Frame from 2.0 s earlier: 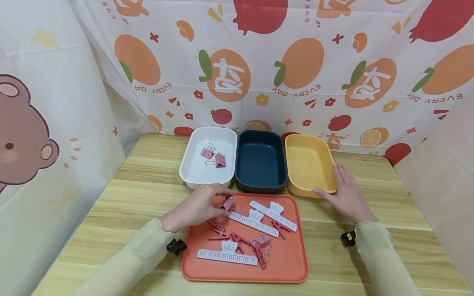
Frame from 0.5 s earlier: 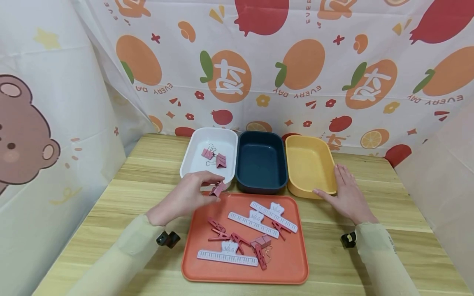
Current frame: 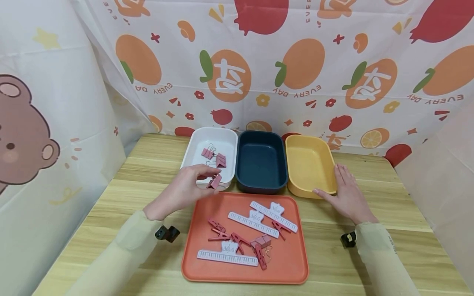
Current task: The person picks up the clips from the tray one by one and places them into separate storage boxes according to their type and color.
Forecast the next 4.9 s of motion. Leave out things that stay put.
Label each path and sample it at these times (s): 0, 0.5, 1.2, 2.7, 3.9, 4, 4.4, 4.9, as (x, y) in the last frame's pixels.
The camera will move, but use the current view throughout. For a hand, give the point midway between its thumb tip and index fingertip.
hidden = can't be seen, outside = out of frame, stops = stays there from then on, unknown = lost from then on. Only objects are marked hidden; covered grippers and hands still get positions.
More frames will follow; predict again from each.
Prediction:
pink binder clip: (216, 182) (214, 177) (210, 171) (202, 169) stops
left hand: (207, 183) (204, 178) (199, 172) (190, 154) (192, 157) (194, 157) (199, 160) (209, 166)

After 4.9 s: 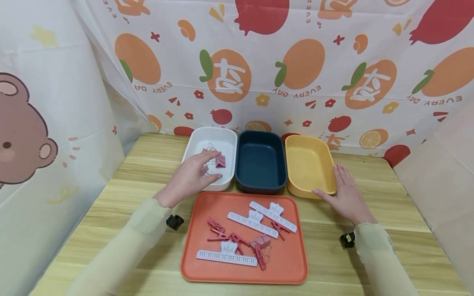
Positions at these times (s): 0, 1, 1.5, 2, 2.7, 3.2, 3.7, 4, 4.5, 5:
left hand: (208, 166) (226, 181) (232, 191) (241, 203) (252, 222) (255, 241) (254, 250) (255, 251) stops

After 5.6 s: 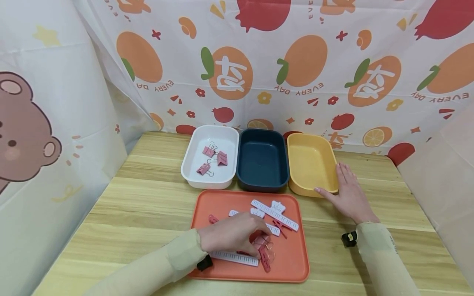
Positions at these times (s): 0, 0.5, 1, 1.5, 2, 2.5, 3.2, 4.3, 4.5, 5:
pink binder clip: (260, 242) (258, 237) (256, 226) (252, 219) (249, 214) (246, 209) (239, 199) (228, 182) (225, 180) (217, 166)
left hand: (256, 248) (254, 242) (251, 231) (247, 224) (243, 218) (239, 210) (232, 202) (220, 186) (217, 183) (208, 169)

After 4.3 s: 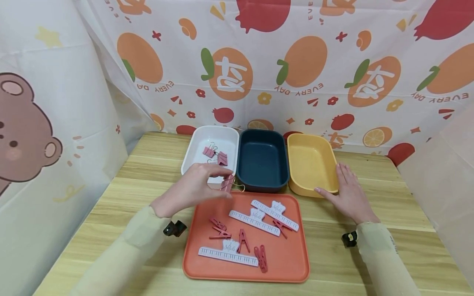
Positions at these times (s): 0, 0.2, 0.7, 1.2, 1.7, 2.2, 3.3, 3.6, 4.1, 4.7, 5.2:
pink binder clip: (228, 183) (225, 180) (217, 167) (214, 160) (213, 153) (213, 145) (217, 138) (220, 147) stops
left hand: (220, 187) (217, 183) (209, 169) (205, 162) (202, 153) (202, 144) (210, 139) (209, 137) (206, 134) (206, 136) (208, 141)

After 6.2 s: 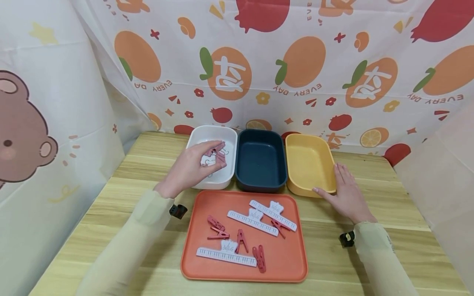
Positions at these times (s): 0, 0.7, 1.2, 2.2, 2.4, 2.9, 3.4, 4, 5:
left hand: (211, 155) (219, 175) (220, 194) (212, 211) (209, 215) (204, 222) (206, 226) (208, 225) (207, 217)

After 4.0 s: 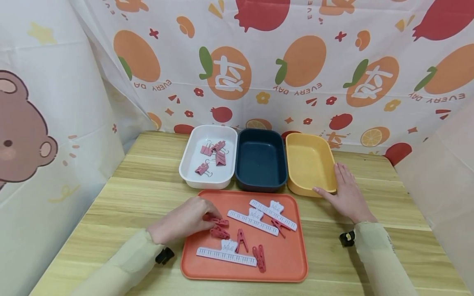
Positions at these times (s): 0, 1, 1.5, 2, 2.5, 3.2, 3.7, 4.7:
red clothespin: (219, 222) (218, 214) (221, 208) (228, 204) (230, 201) (232, 197) (234, 193) (236, 188)
left hand: (209, 225) (207, 217) (212, 212) (217, 207) (220, 204) (222, 200) (224, 196) (225, 191)

